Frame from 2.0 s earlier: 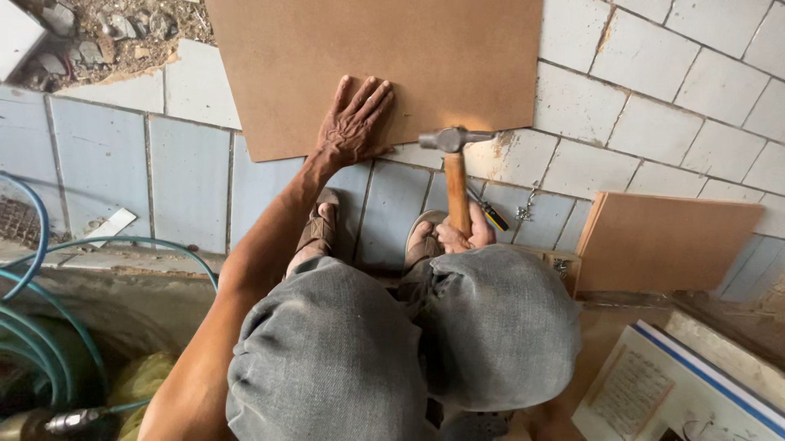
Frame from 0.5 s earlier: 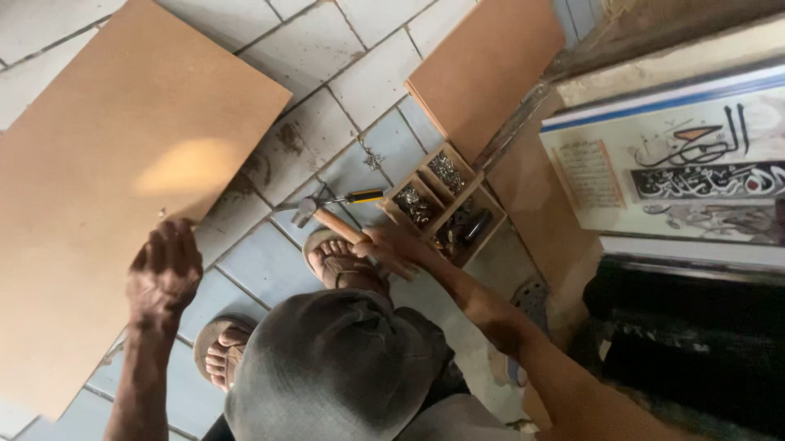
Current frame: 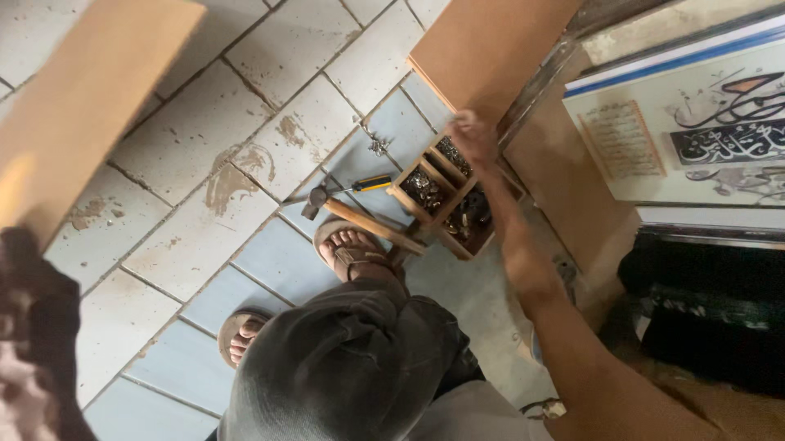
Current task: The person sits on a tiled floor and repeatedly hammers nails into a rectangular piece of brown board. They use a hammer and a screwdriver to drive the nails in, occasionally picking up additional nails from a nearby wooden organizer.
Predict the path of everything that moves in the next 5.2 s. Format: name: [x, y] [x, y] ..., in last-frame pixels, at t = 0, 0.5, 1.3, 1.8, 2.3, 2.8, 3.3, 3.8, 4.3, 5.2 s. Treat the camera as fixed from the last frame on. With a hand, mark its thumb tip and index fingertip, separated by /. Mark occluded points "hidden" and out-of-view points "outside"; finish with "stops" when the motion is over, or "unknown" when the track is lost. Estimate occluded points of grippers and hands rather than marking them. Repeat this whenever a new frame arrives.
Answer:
brown rectangular board: [80, 110] outside outside hidden hidden hidden hidden hidden hidden hidden
brown rectangular board: [497, 49] [499, 21] [338, 33] [157, 209] [133, 215] stops
small metal fastener: hidden hidden hidden hidden [361, 117] [389, 143] [383, 149] [250, 200] [232, 204] [233, 203]
right hand: [445, 116]/[446, 118] [504, 158]/[505, 164] [317, 150]/[320, 154] [384, 122]/[378, 115] [361, 115]/[359, 112] [390, 143]/[386, 144] [375, 153]/[380, 155] [258, 196]/[259, 196] [243, 196]/[236, 188] [244, 196]/[239, 186]

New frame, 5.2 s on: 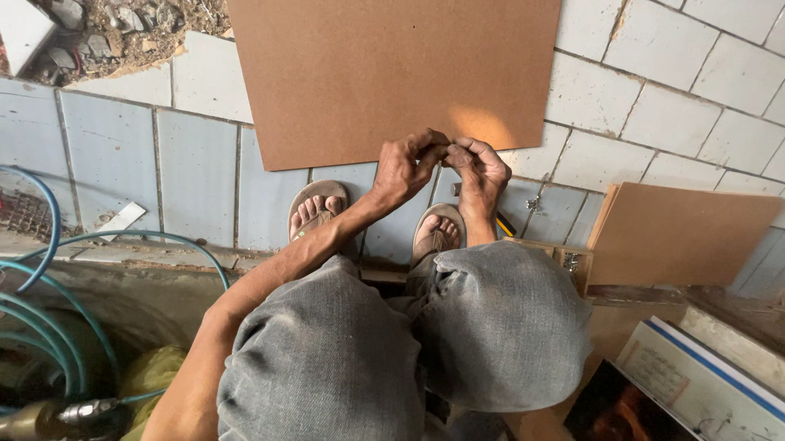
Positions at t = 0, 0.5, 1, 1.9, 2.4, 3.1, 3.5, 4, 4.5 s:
brown rectangular board: [395, 71] [397, 78] [407, 85] [432, 103] [430, 90] [383, 81] [382, 84] [383, 79] [388, 81]
hammer with wooden handle: [460, 192] [460, 192] [460, 192] [460, 192] [460, 192] [460, 192] [485, 216] [498, 207] [501, 207]
small metal fastener: [446, 146] [451, 141] [442, 105] [468, 94] hidden hidden hidden hidden hidden
left hand: [442, 147]/[444, 141] [390, 49]/[369, 1] unknown
right hand: [455, 149]/[458, 140] [453, 145]/[453, 139] [444, 107]/[444, 103] [476, 87]/[480, 81] [452, 149]/[456, 140] [422, 172]/[423, 166] [456, 229]/[460, 221] [466, 221]/[470, 215] [469, 223]/[472, 220]

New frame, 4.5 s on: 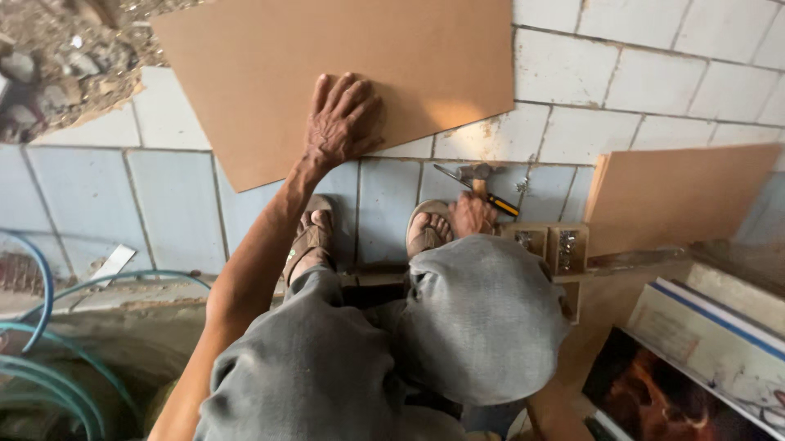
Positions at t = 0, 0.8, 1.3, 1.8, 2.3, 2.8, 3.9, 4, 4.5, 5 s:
brown rectangular board: [343, 80] [360, 67] [341, 71] [332, 69] stops
yellow and black screwdriver: [495, 201] [491, 201] [508, 212] [408, 188] [404, 185] [405, 184] [404, 185] [405, 185] [404, 179] [410, 159]
left hand: [379, 139]/[375, 95] [364, 139]/[361, 94] [377, 143]/[368, 80] [384, 139]/[376, 83] stops
right hand: [454, 209]/[456, 206] [483, 202]/[488, 194] [506, 221]/[505, 202] [414, 209]/[419, 191] [413, 208]/[415, 184] [415, 205]/[416, 184] [417, 205]/[415, 184] [419, 206]/[417, 186] [419, 201]/[417, 184] [428, 188]/[430, 162]

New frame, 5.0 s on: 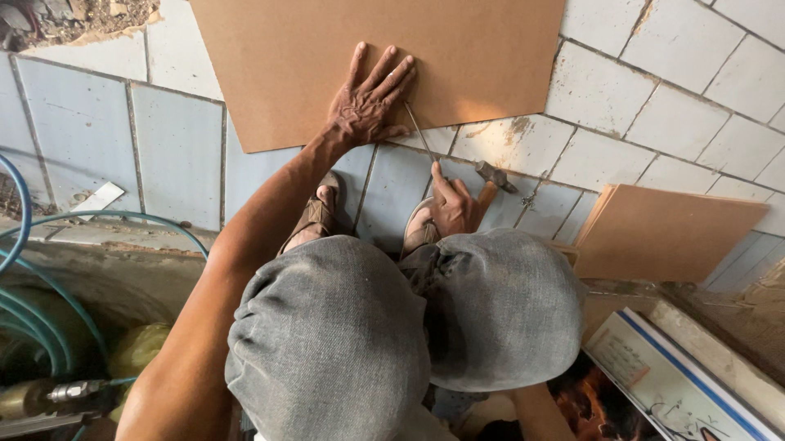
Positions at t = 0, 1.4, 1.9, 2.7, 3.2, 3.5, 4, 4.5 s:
brown rectangular board: [378, 53] [378, 53] [378, 53] [388, 30] outside outside outside outside
hammer with wooden handle: [486, 198] [454, 154] [429, 140] [486, 232] stops
yellow and black screwdriver: [433, 159] [502, 181] stops
left hand: [409, 134]/[413, 69] [394, 136]/[391, 70] [393, 132]/[392, 67] outside outside unknown
right hand: [438, 185]/[447, 159] [442, 166]/[452, 158] [424, 162]/[439, 158] [411, 174]/[413, 163] [407, 126]/[407, 101] outside [584, 246]/[599, 255] [560, 263]/[565, 267]

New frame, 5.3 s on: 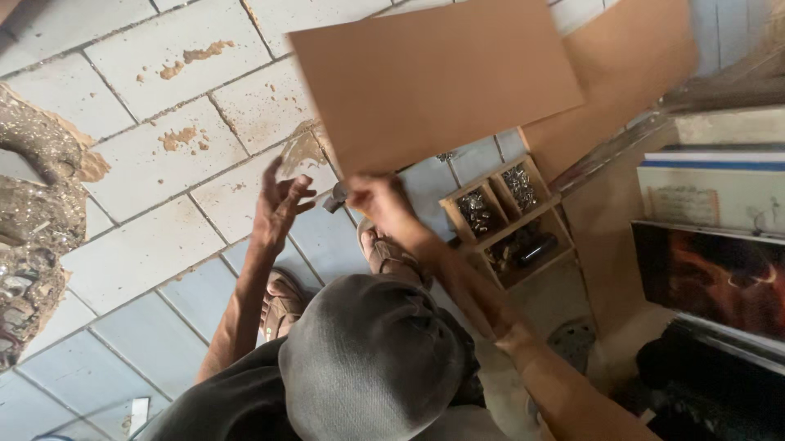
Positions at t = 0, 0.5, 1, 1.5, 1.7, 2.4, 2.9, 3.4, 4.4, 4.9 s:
brown rectangular board: [435, 83] [236, 164] [216, 161] stops
small metal fastener: hidden hidden hidden hidden hidden [449, 182] [392, 186] [336, 155] [311, 161] [312, 143]
left hand: [298, 186]/[280, 164] [175, 268]/[131, 257] [144, 271]/[96, 262] [235, 212]/[215, 190] [269, 215]/[257, 193] [353, 215]/[351, 195] [390, 196]/[390, 184] [327, 162]/[328, 156] [306, 172]/[301, 165] [299, 155]/[291, 147]
right hand: [362, 182]/[362, 185] [464, 154]/[458, 145] [461, 152]/[463, 152] [474, 220]/[479, 214] [470, 217]/[475, 212] [446, 171]/[446, 175] [404, 184]/[400, 192] [375, 173]/[369, 157] [324, 162]/[323, 142] [319, 153]/[314, 143]

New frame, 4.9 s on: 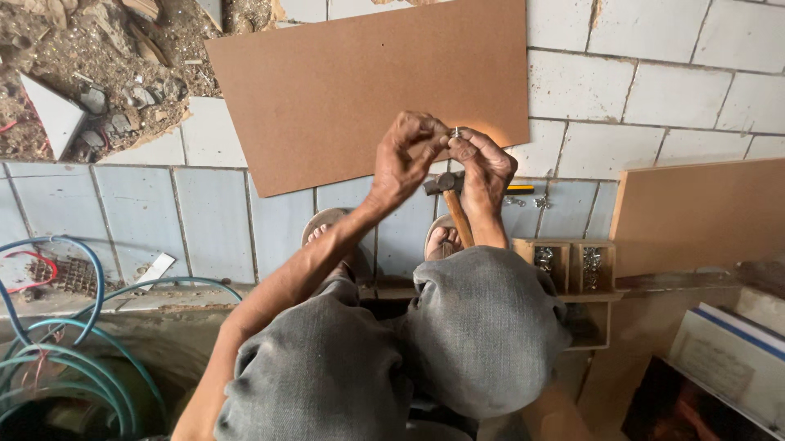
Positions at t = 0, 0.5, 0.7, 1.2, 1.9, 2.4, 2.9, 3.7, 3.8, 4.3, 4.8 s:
brown rectangular board: [374, 92] [381, 106] [385, 109] [387, 119] [394, 122] [394, 79] [384, 94] [348, 102] [350, 101] [357, 95] [367, 102]
yellow and black screwdriver: [515, 189] [515, 189] [515, 189] [515, 189] [515, 189] [515, 189] [515, 189] [506, 189] [500, 184] [472, 205] [416, 194]
small metal fastener: [455, 132] [407, 127] [408, 104] [416, 88] [424, 97] hidden hidden hidden hidden hidden hidden
left hand: [439, 136]/[436, 126] [362, 67]/[323, 42] [367, 49]/[325, 26] [375, 73]/[348, 75] [384, 94]/[366, 79] [412, 109]/[411, 103] [405, 154]/[404, 139] [387, 144]/[390, 130] [386, 143]/[389, 131] [397, 159]/[387, 97] [400, 158]/[394, 103]
right hand: [455, 144]/[457, 133] [414, 127]/[411, 126] [417, 102]/[409, 99] [422, 88]/[421, 85] [430, 95]/[433, 92] [461, 94]/[453, 85] [418, 146]/[419, 135] [487, 206]/[485, 188] [488, 196]/[484, 185] [485, 239]/[486, 214] [430, 221]/[431, 200]

